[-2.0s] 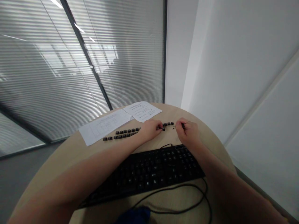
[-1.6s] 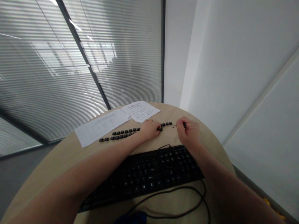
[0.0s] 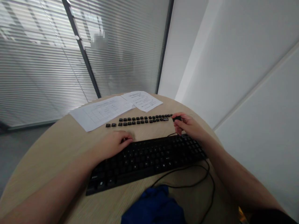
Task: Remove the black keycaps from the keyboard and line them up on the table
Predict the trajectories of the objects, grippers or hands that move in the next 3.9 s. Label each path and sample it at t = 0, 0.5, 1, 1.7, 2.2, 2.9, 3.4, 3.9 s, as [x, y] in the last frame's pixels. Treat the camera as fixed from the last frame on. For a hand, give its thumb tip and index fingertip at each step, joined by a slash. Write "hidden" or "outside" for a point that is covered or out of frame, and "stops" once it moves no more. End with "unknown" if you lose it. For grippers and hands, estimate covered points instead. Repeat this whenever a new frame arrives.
wire keycap puller with black handle: [178, 118] [181, 131] [182, 131] [180, 133] [180, 134] [188, 135] [171, 160] [176, 152]
small black keycap: hidden hidden hidden hidden hidden [173, 133] [156, 146] [149, 143]
right hand: [174, 120]/[173, 118] [180, 125]/[180, 130] [179, 130]/[178, 135] [177, 135]/[176, 138] [175, 136]/[176, 138] [183, 139]/[182, 137] [167, 163]/[168, 165] [171, 150]/[171, 154]

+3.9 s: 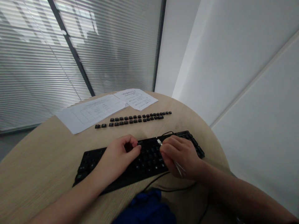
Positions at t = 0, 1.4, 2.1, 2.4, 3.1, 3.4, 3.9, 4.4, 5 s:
wire keycap puller with black handle: [168, 154] hidden hidden [194, 109] [181, 126] [179, 129] [178, 130] [177, 133] [179, 129]
small black keycap: [139, 145] [170, 118] [165, 116] stops
left hand: [142, 146]/[137, 150] [131, 147]/[132, 148] [132, 152]/[134, 157] [130, 147]/[130, 152] [131, 147]/[135, 142] stops
right hand: [163, 152]/[162, 156] [171, 120]/[170, 119] [168, 115]/[166, 114] [200, 97]/[185, 106] [180, 120]/[177, 127] [175, 125]/[177, 131] [173, 131]/[175, 136] [173, 137]/[173, 139] [174, 131]/[176, 135]

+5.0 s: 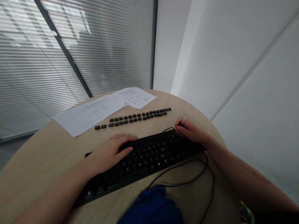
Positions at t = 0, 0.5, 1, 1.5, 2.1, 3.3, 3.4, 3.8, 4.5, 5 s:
wire keycap puller with black handle: [180, 125] [184, 127] [167, 154] [162, 160] [171, 149] hidden hidden hidden hidden [192, 114]
small black keycap: hidden [166, 131] [145, 149] [140, 148] [154, 140] [169, 113] stops
left hand: [132, 147]/[136, 141] [133, 148]/[136, 142] [144, 150]/[139, 155] [142, 149]/[138, 153] [147, 153]/[143, 156] [130, 148]/[135, 144] stops
right hand: [175, 128]/[177, 131] [180, 130]/[177, 131] [166, 161]/[158, 156] [159, 166]/[154, 166] [165, 145]/[156, 143] [171, 114]/[170, 113] [170, 114]/[169, 113] [171, 113]/[169, 112] [169, 114]/[167, 112] [198, 99]/[184, 112]

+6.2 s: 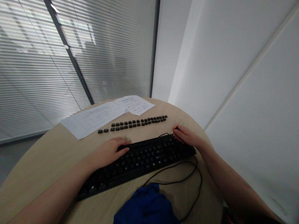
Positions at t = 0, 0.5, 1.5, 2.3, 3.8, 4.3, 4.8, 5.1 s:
wire keycap puller with black handle: [177, 129] [177, 131] [176, 133] [173, 143] [165, 153] hidden hidden hidden
small black keycap: hidden hidden hidden [159, 138] [143, 149] [151, 157] [156, 148] [170, 119]
left hand: [129, 148]/[131, 146] [129, 148]/[131, 146] [129, 148]/[131, 147] [131, 147]/[132, 144] [142, 153]/[139, 154] [150, 162]/[145, 162] [146, 156]/[146, 156] [127, 142]/[127, 147]
right hand: [172, 131]/[175, 134] [171, 134]/[174, 136] [172, 135]/[174, 137] [169, 145]/[168, 145] [157, 154]/[160, 156] [155, 159]/[154, 154] [160, 149]/[158, 146] [172, 121]/[171, 119]

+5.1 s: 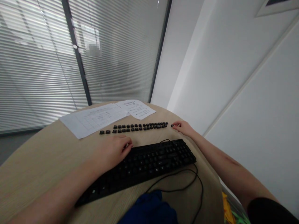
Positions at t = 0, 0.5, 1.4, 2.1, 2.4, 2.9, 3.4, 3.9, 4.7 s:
wire keycap puller with black handle: hidden hidden hidden [188, 132] [187, 136] [185, 136] [183, 138] [186, 138] [186, 142]
right hand: [173, 128]/[172, 126] [170, 127]/[169, 126] [176, 118]/[175, 120] [185, 130]/[183, 132] [183, 134]/[181, 138] [181, 135]/[180, 137] [179, 137]/[178, 139] [181, 136]/[180, 140] [181, 142]/[180, 143]

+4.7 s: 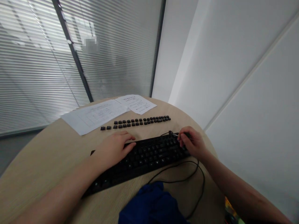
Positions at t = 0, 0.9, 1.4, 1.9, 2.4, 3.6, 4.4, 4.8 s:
wire keycap puller with black handle: [186, 134] [156, 154] [162, 150] [163, 158] hidden hidden [190, 128] [187, 130]
small black keycap: [171, 133] [141, 141] [138, 141] [148, 148] [168, 124] [172, 118] stops
left hand: [135, 143]/[135, 143] [142, 143]/[137, 147] [139, 142]/[135, 146] [150, 151]/[143, 153] [142, 148]/[142, 152] [134, 145]/[131, 150] [132, 145]/[133, 144] [132, 145]/[133, 144]
right hand: [181, 134]/[179, 136] [154, 154]/[150, 157] [160, 147]/[155, 150] [156, 150]/[150, 147] [169, 128]/[168, 125] [180, 108]/[178, 110] [190, 121]/[186, 126] [186, 123]/[184, 130]

